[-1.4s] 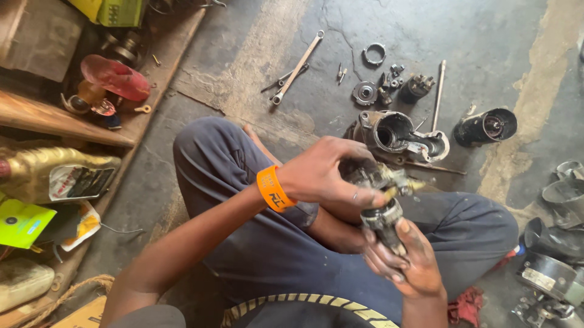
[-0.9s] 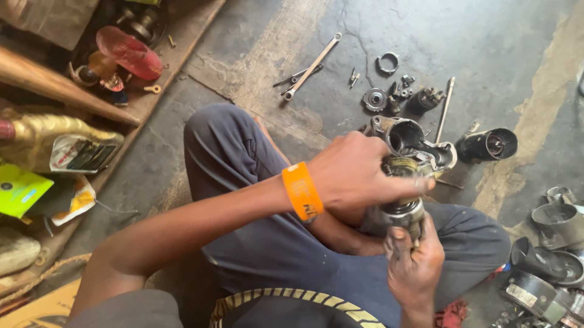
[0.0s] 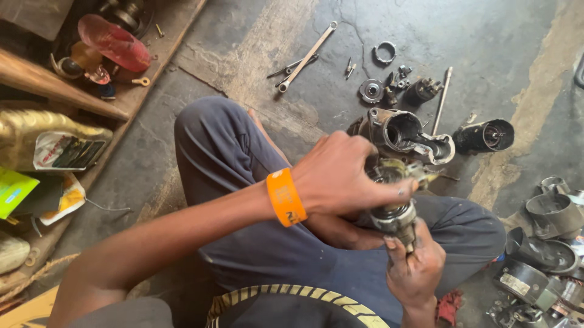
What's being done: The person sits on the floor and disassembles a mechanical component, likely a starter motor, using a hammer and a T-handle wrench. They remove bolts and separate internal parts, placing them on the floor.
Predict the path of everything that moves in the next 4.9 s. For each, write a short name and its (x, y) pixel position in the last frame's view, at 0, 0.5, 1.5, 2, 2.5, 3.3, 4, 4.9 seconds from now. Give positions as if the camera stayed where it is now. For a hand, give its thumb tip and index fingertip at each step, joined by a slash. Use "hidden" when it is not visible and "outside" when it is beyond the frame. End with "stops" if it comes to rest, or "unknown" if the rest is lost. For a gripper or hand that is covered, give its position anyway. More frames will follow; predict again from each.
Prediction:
metal starter drive gear assembly: (392, 206) (442, 211) (405, 264) (394, 271) (397, 262) (373, 263) (360, 221) (393, 234)
left hand: (416, 202)/(360, 181) (445, 246)/(433, 186) (386, 293)/(385, 250) (382, 299)/(366, 277) (390, 300)/(364, 258) (359, 278)/(380, 233) (345, 197)/(382, 216) (413, 266)/(421, 182)
right hand: (387, 234)/(396, 231) (406, 229)/(449, 165) (412, 285)/(433, 238) (406, 299)/(416, 248) (404, 292)/(412, 234) (344, 283)/(381, 230) (395, 227)/(394, 218) (418, 258)/(420, 225)

